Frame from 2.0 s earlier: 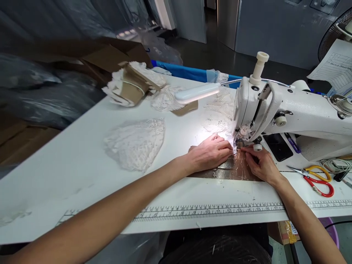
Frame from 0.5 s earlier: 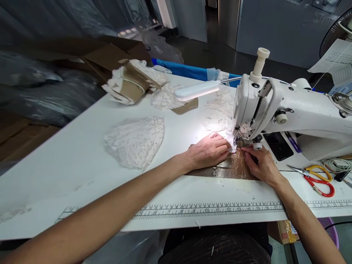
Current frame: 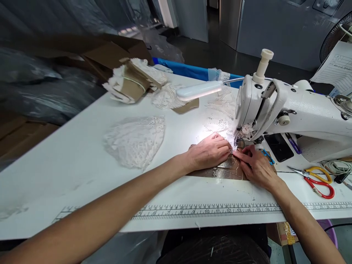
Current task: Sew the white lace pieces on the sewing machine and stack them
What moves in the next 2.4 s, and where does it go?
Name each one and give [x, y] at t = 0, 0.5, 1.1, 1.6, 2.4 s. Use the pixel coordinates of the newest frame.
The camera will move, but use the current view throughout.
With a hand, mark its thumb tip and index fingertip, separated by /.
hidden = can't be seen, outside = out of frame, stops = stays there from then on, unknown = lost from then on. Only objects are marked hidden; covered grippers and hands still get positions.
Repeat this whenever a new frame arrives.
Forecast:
white lace piece: [225, 140] [224, 139] [222, 139] [220, 149] [220, 152]
left hand: [231, 150]/[227, 154] [229, 154]/[228, 157] [228, 154]/[228, 154] [229, 153]/[229, 150] [229, 149]/[227, 147]
right hand: [241, 160]/[232, 153] [240, 160]/[231, 153] [239, 159]/[233, 148] [242, 156]/[237, 151] [244, 154]/[242, 147]

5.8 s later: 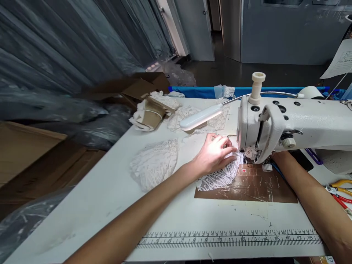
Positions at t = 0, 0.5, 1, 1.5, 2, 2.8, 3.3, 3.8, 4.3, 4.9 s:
blue thread snips: [276, 167] [276, 167] [276, 167] [278, 172] [260, 177] [244, 165] [244, 164] [247, 163] [257, 166] [262, 169]
left hand: [235, 154]/[232, 152] [242, 158]/[236, 158] [239, 165]/[238, 155] [238, 161]/[240, 150] [240, 163]/[241, 155] [237, 163]/[241, 154] [236, 162]/[240, 154] [237, 165]/[241, 153] [232, 164]/[235, 155] [226, 155]/[229, 157]

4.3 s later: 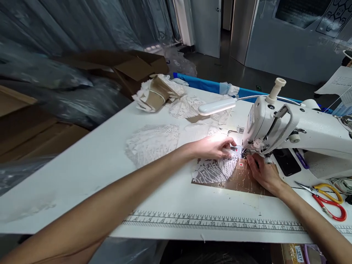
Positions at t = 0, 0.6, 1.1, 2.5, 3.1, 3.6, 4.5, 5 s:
white lace piece: [216, 168] [221, 165] [228, 156] [226, 156] [227, 156] [226, 156] [224, 151] [224, 149]
blue thread snips: [255, 161] [259, 165] [263, 168] [263, 168] [262, 167] [265, 168] [272, 160] [271, 159]
left hand: [232, 157]/[235, 150] [227, 148]/[228, 150] [242, 145]/[238, 141] [240, 153]/[237, 143] [242, 156]/[238, 143] [238, 151]/[237, 142] [234, 145]/[233, 142] [228, 150]/[232, 153]
right hand: [246, 157]/[246, 162] [254, 162]/[251, 169] [253, 161]/[251, 168] [254, 160]/[253, 169] [255, 161]/[252, 165] [258, 159]/[256, 167] [269, 156]/[265, 151] [265, 158]/[263, 163]

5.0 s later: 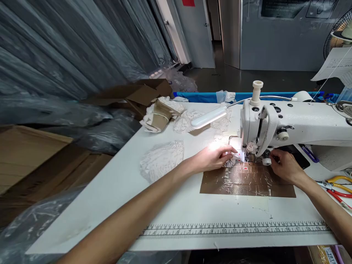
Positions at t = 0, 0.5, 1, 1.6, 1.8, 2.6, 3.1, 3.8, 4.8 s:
white lace piece: [227, 155] [233, 153] [233, 151] [233, 151] [233, 151] [230, 153] [227, 151] [218, 133] [216, 124]
left hand: [230, 155]/[236, 157] [237, 156]/[231, 165] [237, 157]/[231, 168] [236, 159]/[232, 167] [237, 160]/[233, 168] [232, 159]/[226, 168] [231, 155]/[227, 165] [221, 144]/[227, 137] [209, 133]/[215, 131]
right hand: [269, 157]/[267, 163] [244, 166]/[237, 155] [243, 165]/[237, 157] [242, 161]/[237, 160] [241, 161]/[240, 166] [245, 161]/[240, 162] [246, 161]/[242, 165] [245, 161]/[241, 166] [243, 164]/[238, 164]

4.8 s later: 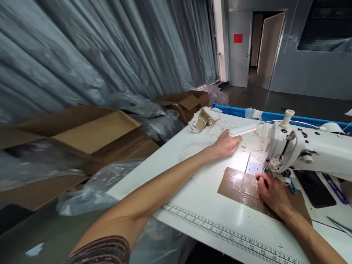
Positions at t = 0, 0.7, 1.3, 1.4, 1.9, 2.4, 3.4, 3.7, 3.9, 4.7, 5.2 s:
white lace piece: [246, 136] [260, 137] stops
white lace piece: [194, 152] [197, 158] [222, 189] [222, 188] [236, 193] [241, 194] [240, 180] [242, 181] stops
left hand: [235, 143]/[239, 142] [193, 162]/[192, 167] [223, 171]/[222, 173] [223, 172]/[219, 175] [240, 184]/[243, 184] [243, 164]/[244, 164] [257, 186]/[259, 187] [257, 186]/[256, 190] [258, 185]/[258, 188] stops
right hand: [260, 178]/[254, 177] [258, 179]/[253, 179] [258, 179]/[253, 179] [258, 179]/[254, 179] [243, 195]/[247, 197] [255, 186]/[258, 192] [260, 191]/[257, 191] [268, 183]/[262, 182] [265, 186]/[258, 180] [269, 185]/[263, 186] [267, 195]/[257, 190]

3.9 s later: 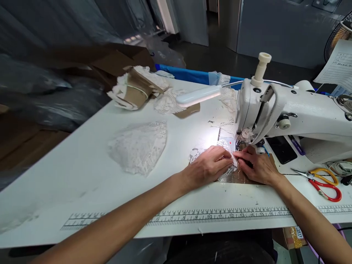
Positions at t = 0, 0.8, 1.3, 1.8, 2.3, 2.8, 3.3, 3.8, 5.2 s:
white lace piece: [215, 159] [216, 160] [215, 160] [216, 159] [216, 159] [221, 156] [221, 156] [222, 154] [224, 153]
left hand: [231, 162]/[232, 164] [231, 164]/[232, 166] [231, 164]/[233, 165] [231, 161]/[233, 159] [231, 162]/[231, 158] [230, 156]/[231, 155] [230, 156]/[234, 153] stops
right hand: [240, 160]/[232, 155] [243, 159]/[238, 159] [242, 168]/[231, 165] [242, 169]/[233, 167] [242, 169]/[233, 167] [241, 168]/[232, 164] [242, 166]/[231, 161] stops

